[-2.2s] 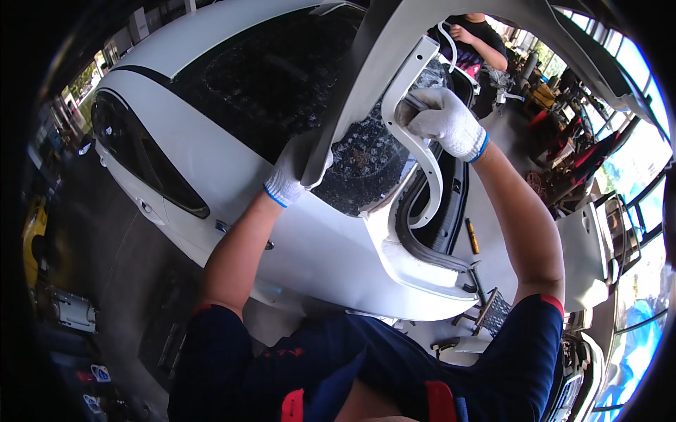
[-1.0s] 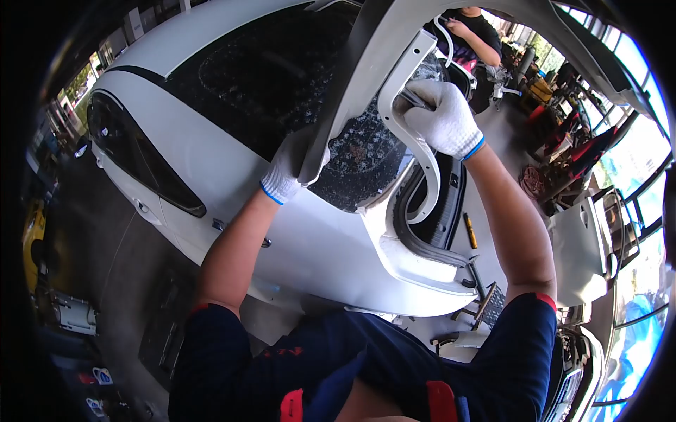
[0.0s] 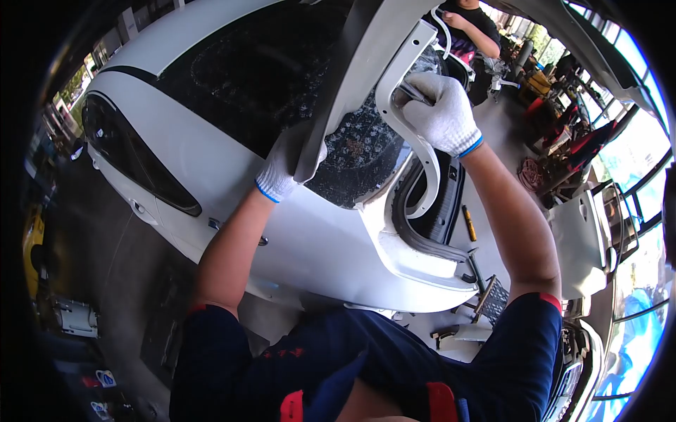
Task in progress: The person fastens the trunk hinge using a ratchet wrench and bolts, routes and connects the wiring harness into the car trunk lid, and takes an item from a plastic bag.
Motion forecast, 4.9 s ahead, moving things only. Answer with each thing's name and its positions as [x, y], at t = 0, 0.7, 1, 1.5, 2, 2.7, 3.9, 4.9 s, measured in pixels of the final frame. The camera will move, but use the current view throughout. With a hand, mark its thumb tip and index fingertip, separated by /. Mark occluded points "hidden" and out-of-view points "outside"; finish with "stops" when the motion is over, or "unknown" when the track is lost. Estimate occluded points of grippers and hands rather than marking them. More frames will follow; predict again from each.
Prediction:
white car trunk lid: [391, 21] [382, 20] [390, 23] [387, 22] [372, 22] [316, 36] outside outside
left hand: [316, 135]/[325, 142] [306, 127]/[323, 144] [318, 140]/[326, 144] [319, 136]/[326, 143] [319, 142]/[323, 144] [298, 117]/[324, 142] [337, 183]/[319, 163] [479, 282]/[472, 282]
right hand: [409, 103]/[399, 98] [411, 108]/[402, 108] [409, 104]/[407, 98] [409, 107]/[402, 106] [409, 104]/[401, 99] [407, 109]/[393, 99] [462, 380]/[454, 384] [509, 297]/[509, 298]

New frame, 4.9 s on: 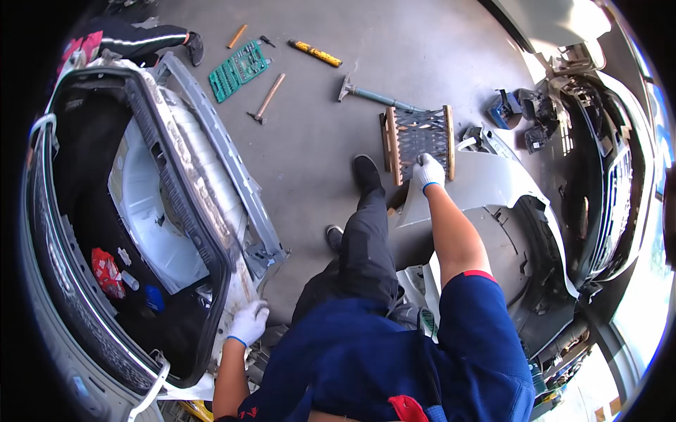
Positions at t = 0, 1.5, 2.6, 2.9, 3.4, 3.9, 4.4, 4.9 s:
left hand: [265, 311]/[263, 306] [114, 177]/[122, 177] [136, 129]/[139, 119] [159, 126]/[170, 121] [128, 127]/[139, 131] unknown
right hand: [417, 162]/[420, 160] [193, 6]/[194, 11] unknown

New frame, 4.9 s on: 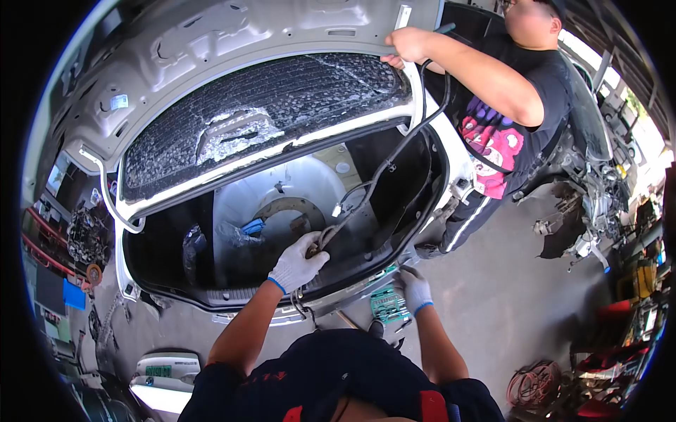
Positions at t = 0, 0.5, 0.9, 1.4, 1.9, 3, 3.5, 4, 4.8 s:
black wiring harness: [375, 181] [291, 149] [273, 186] [228, 104] [217, 123] [209, 152] [257, 105] [269, 104] [218, 120]
left hand: [326, 256]/[322, 237] [233, 198]/[231, 183] [229, 233]/[223, 188] [177, 263]/[199, 236] [163, 205]/[181, 178] [152, 134]/[163, 125] [153, 162]/[170, 144] [158, 171]/[165, 138] [139, 148]/[148, 141]
right hand: [404, 272]/[400, 267] [355, 255]/[353, 240] [250, 213]/[223, 173] [231, 125]/[234, 128] [240, 142]/[237, 137] [162, 131]/[158, 116] [234, 60]/[231, 65] [272, 51]/[263, 54] [216, 67]/[208, 69]

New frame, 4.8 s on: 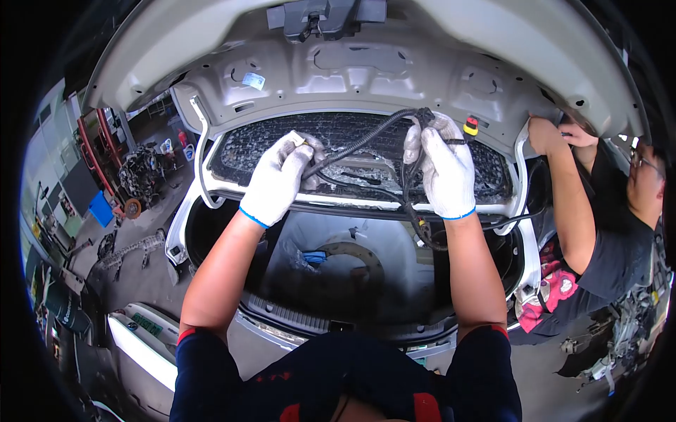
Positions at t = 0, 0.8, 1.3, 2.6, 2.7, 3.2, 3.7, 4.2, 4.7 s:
black wiring harness: [408, 174] [379, 172] [392, 152] [414, 134] [413, 139] [434, 168] [424, 171] [413, 189] [384, 183]
left hand: [307, 149]/[318, 147] [270, 150]/[282, 149] [278, 161]/[288, 163] outside outside [331, 140]/[345, 156] [337, 140]/[357, 148] [353, 149]/[360, 142] [312, 129]/[329, 118]
right hand: [430, 129]/[419, 123] [415, 106]/[406, 100] [404, 90]/[393, 82] [412, 53]/[396, 52] [413, 56]/[394, 54] [446, 65]/[418, 60] [449, 71]/[426, 70] [389, 87]/[377, 90] [417, 161]/[412, 152]

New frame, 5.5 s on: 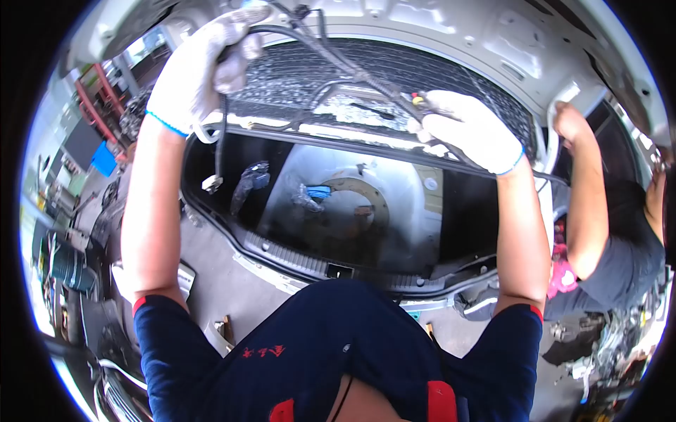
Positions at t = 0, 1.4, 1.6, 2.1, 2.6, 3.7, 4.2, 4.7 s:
black wiring harness: [362, 76] [413, 30] [376, 90] [323, 33] [338, 10] [446, 104] [446, 95] [435, 91]
white car trunk lid: [407, 13] [407, 13] [407, 13] [407, 13] [407, 13] outside outside outside
left hand: [240, 22]/[265, 13] [295, 91]/[304, 100] [294, 55]/[297, 72] [333, 16]/[330, 42] [297, 22]/[302, 27] unknown
right hand: [428, 124]/[418, 119] [459, 63]/[451, 67] [432, 48]/[467, 7] [367, 30]/[360, 22] outside outside unknown

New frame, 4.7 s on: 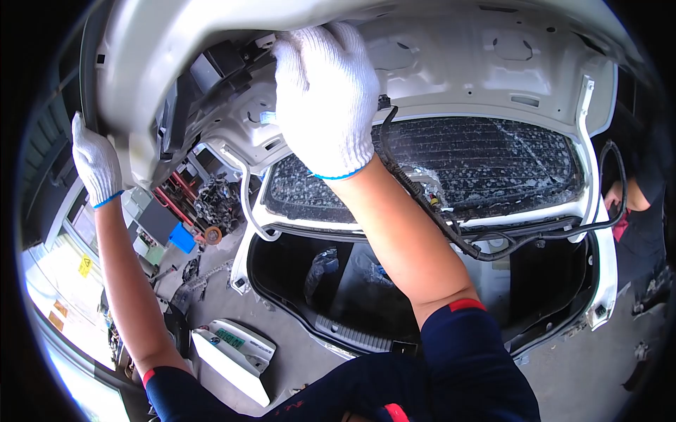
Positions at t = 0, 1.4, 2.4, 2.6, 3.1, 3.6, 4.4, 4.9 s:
black wiring harness: [417, 193] [425, 225] [425, 225] [425, 225] [425, 225] [457, 262] [485, 168] [470, 161]
white car trunk lid: [380, 32] [369, 44] [351, 56] [355, 63] [372, 61] [381, 52] [390, 32] [402, 36]
left hand: [88, 127]/[87, 113] [81, 96]/[79, 83] [74, 96]/[80, 100] [72, 119]/[78, 125] [77, 116]/[80, 116] unknown
right hand: [284, 46]/[283, 32] [292, 101]/[297, 27] [609, 281]/[612, 267] [613, 272]/[618, 258] [623, 228]/[625, 214] [613, 146]/[610, 132] [600, 135]/[592, 138] [602, 139]/[592, 136]

